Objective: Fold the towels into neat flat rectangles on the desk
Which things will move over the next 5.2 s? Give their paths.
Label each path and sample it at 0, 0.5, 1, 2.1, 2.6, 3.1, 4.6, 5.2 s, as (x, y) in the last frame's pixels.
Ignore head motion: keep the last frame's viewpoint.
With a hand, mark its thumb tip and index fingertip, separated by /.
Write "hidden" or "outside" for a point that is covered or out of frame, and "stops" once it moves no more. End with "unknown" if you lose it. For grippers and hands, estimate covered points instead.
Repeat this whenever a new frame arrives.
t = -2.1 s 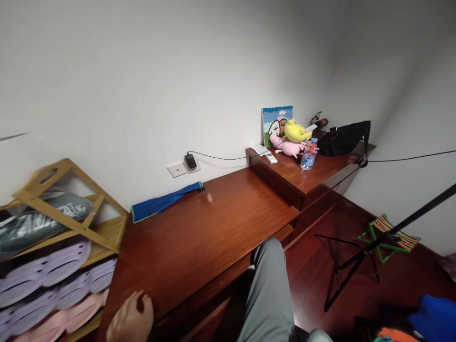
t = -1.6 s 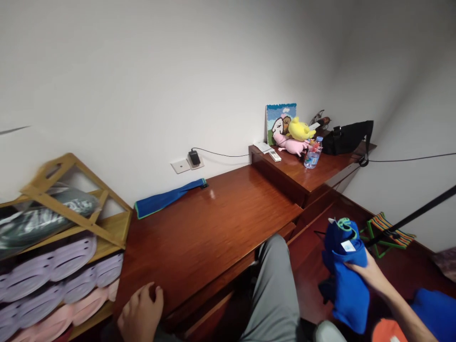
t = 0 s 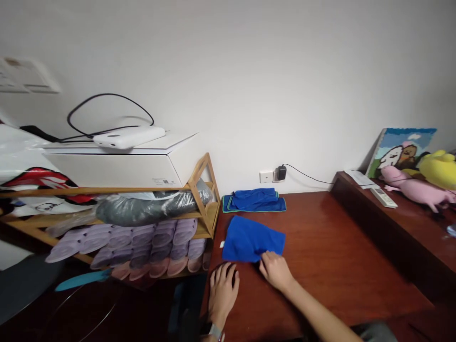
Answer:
blue towel with white tag: (252, 240) (259, 279) (265, 288) (283, 269) (291, 273) (290, 282) (285, 284) (286, 282)
left hand: (233, 272)/(236, 265) (240, 295)/(237, 281) (250, 296)/(244, 277) unknown
right hand: (262, 258)/(261, 261) (271, 319)/(274, 340) (257, 302)/(248, 291) (357, 249)/(350, 240) (345, 284)/(338, 268) (347, 286)/(342, 269) (348, 231)/(343, 227) (325, 232)/(321, 228)

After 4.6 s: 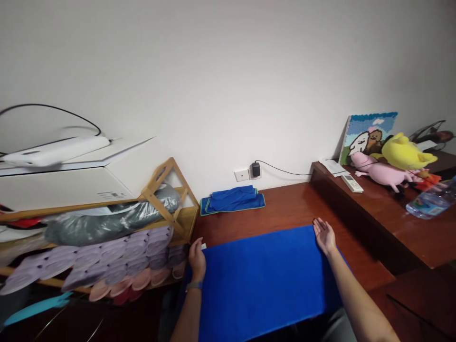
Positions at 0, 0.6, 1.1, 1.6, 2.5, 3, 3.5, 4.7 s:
right hand: (323, 222)/(319, 219) (301, 226)/(298, 223) (308, 222)/(305, 219) (320, 219)/(318, 222) (331, 245)/(324, 241) (280, 263)/(272, 258) (360, 260)/(352, 253) (324, 223)/(321, 221)

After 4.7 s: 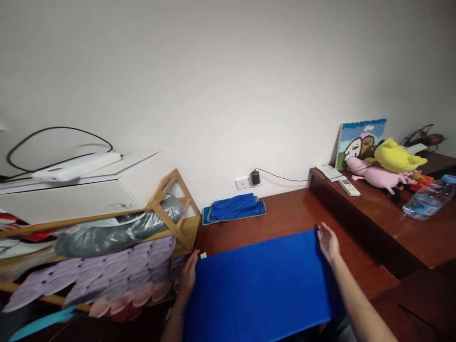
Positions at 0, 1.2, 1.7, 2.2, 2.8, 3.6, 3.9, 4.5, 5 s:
blue towel with white tag: (260, 285) (268, 280) (264, 284) (258, 288) (225, 318) (210, 322) (213, 299) (262, 313) (269, 315)
left hand: (197, 254)/(202, 250) (257, 269)/(261, 262) unknown

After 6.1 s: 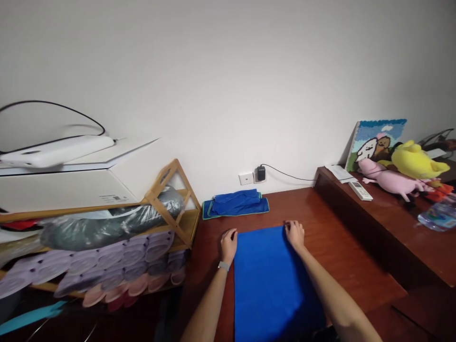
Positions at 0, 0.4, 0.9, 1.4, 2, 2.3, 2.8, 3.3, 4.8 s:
blue towel with white tag: (271, 278) (272, 288) stops
left hand: (237, 231)/(238, 231) (244, 231)/(248, 226) (243, 237)/(245, 231) (242, 252)/(246, 246) (229, 241)/(233, 234) (247, 244)/(252, 236) (235, 250)/(238, 239) (234, 265)/(237, 255) (249, 281)/(252, 274)
right hand: (287, 225)/(284, 224) (276, 225)/(271, 223) (292, 226)/(287, 223) (292, 242)/(289, 238) (297, 224)/(291, 221) (277, 238)/(272, 234) (295, 241)/(288, 236) (309, 251)/(303, 247) (291, 265)/(285, 260)

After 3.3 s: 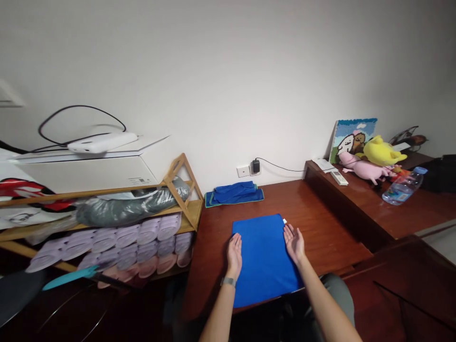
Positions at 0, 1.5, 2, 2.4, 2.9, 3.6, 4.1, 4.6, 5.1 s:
left hand: (233, 240)/(235, 232) (246, 250)/(249, 246) (249, 257)/(254, 250) (233, 268)/(237, 262) (240, 258)/(243, 253) (244, 245)/(247, 240) (230, 258)/(234, 252) (239, 263)/(240, 258) (251, 243)/(252, 239)
right hand: (295, 228)/(291, 225) (280, 238)/(275, 236) (273, 250)/(267, 245) (305, 248)/(299, 245) (287, 248)/(280, 245) (280, 236)/(274, 234) (294, 241)/(287, 235) (310, 254)/(301, 249) (273, 237)/(268, 234)

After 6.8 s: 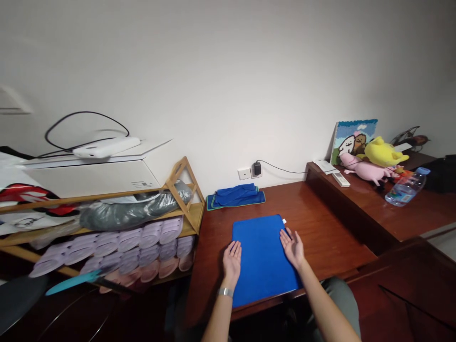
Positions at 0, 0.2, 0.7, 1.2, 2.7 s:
left hand: (231, 247)/(234, 241) (232, 243)/(235, 235) (226, 243)/(229, 236) (239, 233)/(243, 227) (236, 224)/(240, 220)
right hand: (292, 231)/(286, 228) (293, 229)/(287, 226) (294, 226)/(288, 223) (278, 224)/(272, 223) (277, 217)/(271, 215)

